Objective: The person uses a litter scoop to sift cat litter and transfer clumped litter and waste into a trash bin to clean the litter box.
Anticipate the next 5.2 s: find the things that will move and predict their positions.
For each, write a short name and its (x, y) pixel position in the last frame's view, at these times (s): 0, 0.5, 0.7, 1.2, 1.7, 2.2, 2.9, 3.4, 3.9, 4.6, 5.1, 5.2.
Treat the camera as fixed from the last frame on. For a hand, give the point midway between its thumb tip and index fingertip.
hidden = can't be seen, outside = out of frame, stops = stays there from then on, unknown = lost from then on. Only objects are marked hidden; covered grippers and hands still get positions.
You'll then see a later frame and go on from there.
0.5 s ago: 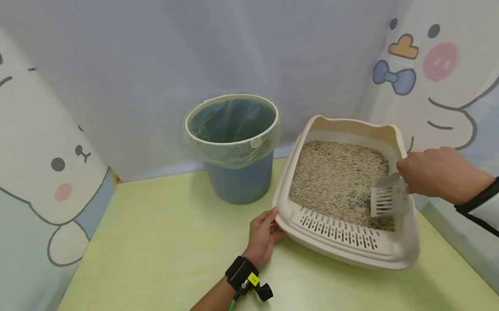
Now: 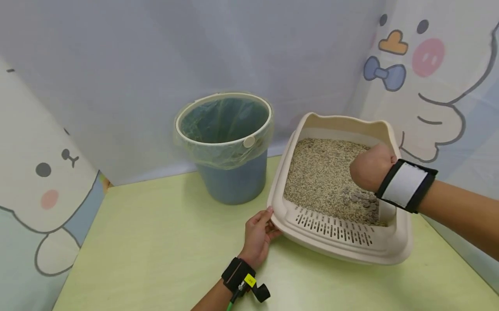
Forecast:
white slotted litter scoop: (382, 199) (382, 207) (381, 207) (376, 207) (368, 206) (346, 202) (315, 194) (310, 192) (330, 165) (333, 122) (332, 128) (332, 134)

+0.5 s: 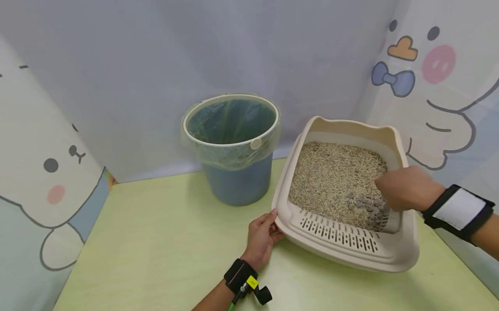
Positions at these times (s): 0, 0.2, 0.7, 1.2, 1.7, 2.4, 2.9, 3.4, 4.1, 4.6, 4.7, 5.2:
white slotted litter scoop: (388, 213) (386, 213) (381, 213) (373, 212) (351, 207) (320, 197) (315, 196) (336, 169) (341, 126) (339, 132) (338, 138) (352, 167)
right hand: (396, 198) (404, 204) (403, 213) (391, 215) (368, 209) (336, 201) (332, 200) (365, 184) (357, 152) (365, 154) (368, 155) (381, 172)

